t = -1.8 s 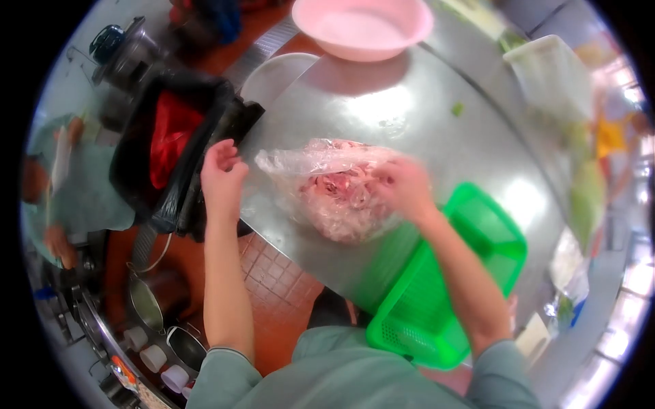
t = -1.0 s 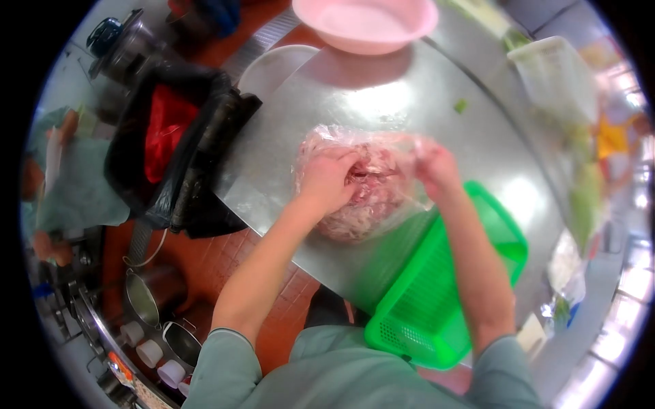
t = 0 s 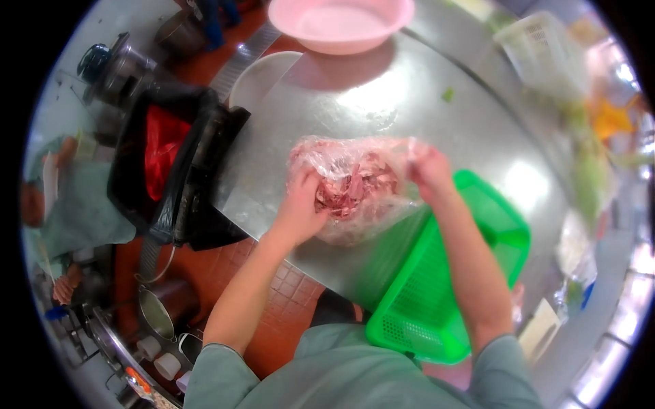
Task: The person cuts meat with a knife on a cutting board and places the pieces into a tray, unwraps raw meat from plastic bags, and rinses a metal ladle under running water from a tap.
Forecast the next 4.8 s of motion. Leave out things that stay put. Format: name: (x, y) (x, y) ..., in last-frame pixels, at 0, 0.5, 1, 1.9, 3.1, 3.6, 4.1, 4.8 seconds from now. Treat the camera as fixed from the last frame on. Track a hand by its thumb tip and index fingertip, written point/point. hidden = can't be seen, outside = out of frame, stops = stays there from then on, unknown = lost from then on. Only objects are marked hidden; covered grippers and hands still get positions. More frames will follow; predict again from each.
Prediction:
left hand: (324, 208)/(324, 188) (357, 208)/(360, 192) (319, 196)/(324, 189) (367, 182)/(372, 170) (346, 172)/(359, 165) (367, 184)/(367, 166) (350, 225)/(361, 215) (351, 191)/(355, 179)
right hand: (410, 151)/(407, 147) (412, 144)/(410, 150) (410, 153)/(408, 156) (413, 152)/(413, 154) (411, 158)/(409, 156) (411, 158)/(410, 155) (413, 166)/(415, 164) (403, 168)/(405, 172)

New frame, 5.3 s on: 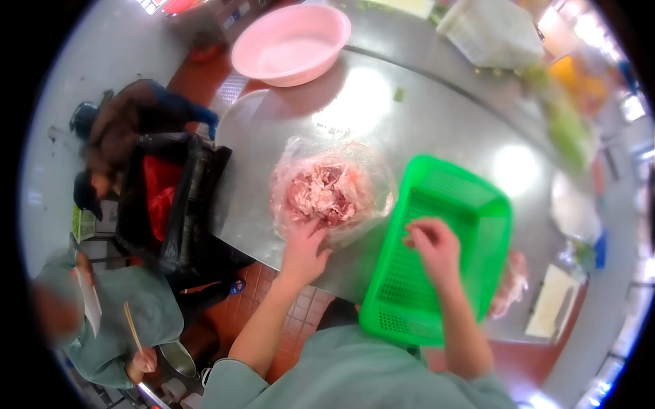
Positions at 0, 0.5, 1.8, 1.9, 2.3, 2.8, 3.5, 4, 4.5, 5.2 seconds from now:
clear plastic bag of sliced meat: (330, 192) (331, 207) stops
clear plastic bag with knotted handles: (510, 283) (510, 283) (510, 283) (510, 283) (515, 289) (508, 287) (532, 311) (554, 320) (570, 326) (555, 335)
steel cleaver: hidden hidden (567, 317) (567, 317) (567, 317) (567, 317) (568, 322) (574, 329) (545, 338) (568, 325)
large piece of raw pork: hidden hidden (535, 307) (535, 307) (532, 292) (518, 286) (536, 306) (548, 312) (556, 318) (550, 316)
left hand: (325, 249)/(326, 229) (324, 253)/(324, 238) (482, 332)/(491, 323) (497, 329)/(505, 320) (529, 309)/(531, 296) (521, 296)/(522, 287) (540, 308)/(540, 303) (559, 311)/(554, 311) (574, 297)/(566, 304) (534, 322)/(533, 313)
right hand: (413, 231)/(413, 227) (476, 324)/(477, 320) (450, 399)/(449, 396) (451, 399)/(450, 396) (464, 396)/(463, 394) (538, 364)/(540, 360) (550, 343)/(557, 340) (551, 351)/(551, 344) (531, 356)/(531, 349) (545, 346)/(545, 345)

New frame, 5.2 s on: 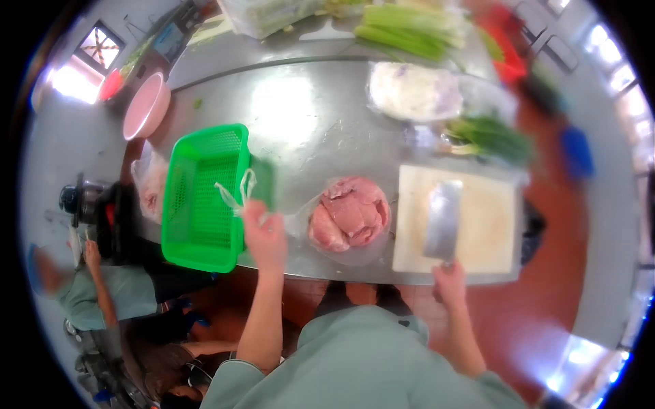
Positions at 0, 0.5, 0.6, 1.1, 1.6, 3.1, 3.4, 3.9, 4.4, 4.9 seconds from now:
clear plastic bag with knotted handles: (307, 223) (342, 219) stops
steel cleaver: (443, 221) (465, 249) (466, 248) (467, 249) (467, 249) (518, 272) (514, 272) (498, 261) (491, 262) (489, 262)
large piece of raw pork: (355, 209) (363, 206) (363, 207) (357, 209) (363, 211) (466, 195) (454, 206) stops
small piece of raw pork: (325, 232) (325, 232) (325, 232) (325, 232) (325, 232) (325, 232) (325, 232) (340, 231) (334, 235) (311, 236)
left hand: (279, 215)/(262, 202) (354, 214)/(353, 188) (352, 203)/(352, 186) (329, 190)/(331, 180) (347, 200)/(348, 196) (465, 181)/(464, 173) (414, 209)/(410, 202) (328, 227)/(326, 213) (328, 239)/(330, 220) (310, 246)/(303, 237)
right hand: (436, 268)/(442, 267) (451, 286)/(454, 286) (450, 286)/(454, 284) (450, 286)/(452, 286) (449, 285)/(452, 285) (482, 303)/(485, 300) (479, 302)/(482, 299) (470, 295)/(473, 296) stops

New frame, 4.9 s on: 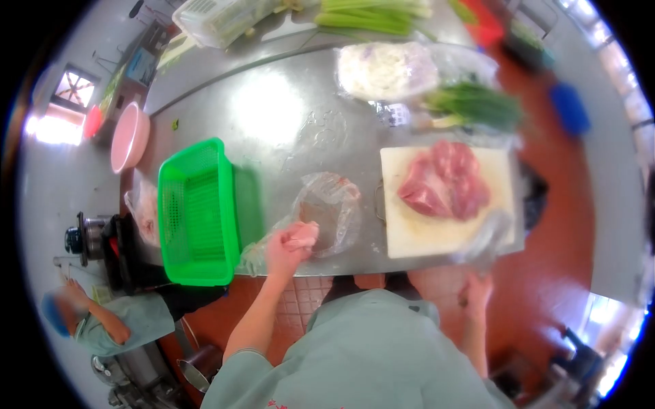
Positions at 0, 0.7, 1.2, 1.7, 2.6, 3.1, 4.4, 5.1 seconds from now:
clear plastic bag with knotted handles: (323, 215) (323, 215) (323, 215) (319, 219) (322, 200) (289, 269) (198, 324) (104, 252)
steel cleaver: (485, 239) (499, 252) (504, 254) (515, 252) (514, 258) (526, 189) hidden hidden
small piece of raw pork: (300, 236) (460, 196) (495, 197) stops
left hand: (299, 247)/(290, 239) (473, 203)/(462, 184) (403, 214)/(395, 200) (284, 242)/(260, 238) (355, 198)/(343, 188) (275, 281)/(269, 278) (186, 324)/(184, 323) (99, 253)/(98, 254)
right hand: (470, 274)/(473, 274) (480, 284)/(483, 283) (491, 289)/(494, 284) (496, 285)/(499, 283) (500, 283)/(502, 283) (529, 220)/(534, 205) (310, 303)/(311, 296) (237, 277)/(243, 274)

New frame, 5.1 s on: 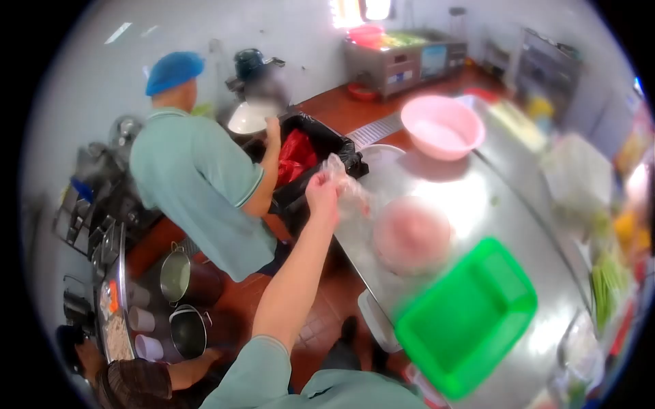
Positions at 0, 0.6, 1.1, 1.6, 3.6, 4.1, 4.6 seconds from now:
left hand: (339, 178)/(332, 172) (328, 199)/(327, 194) (356, 264)/(355, 259) (505, 407)/(511, 404) unknown
right hand: (425, 389)/(426, 389) (394, 402)/(393, 404) outside outside unknown

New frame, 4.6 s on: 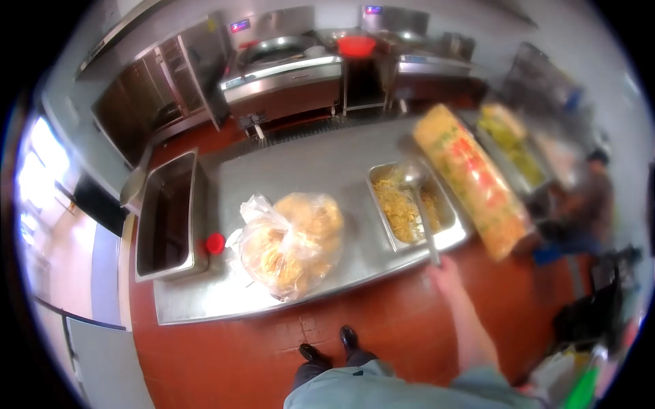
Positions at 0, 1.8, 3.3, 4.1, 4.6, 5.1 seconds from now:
long metal ladle: (419, 202) hidden (105, 268) (167, 198) (220, 157) (327, 129)

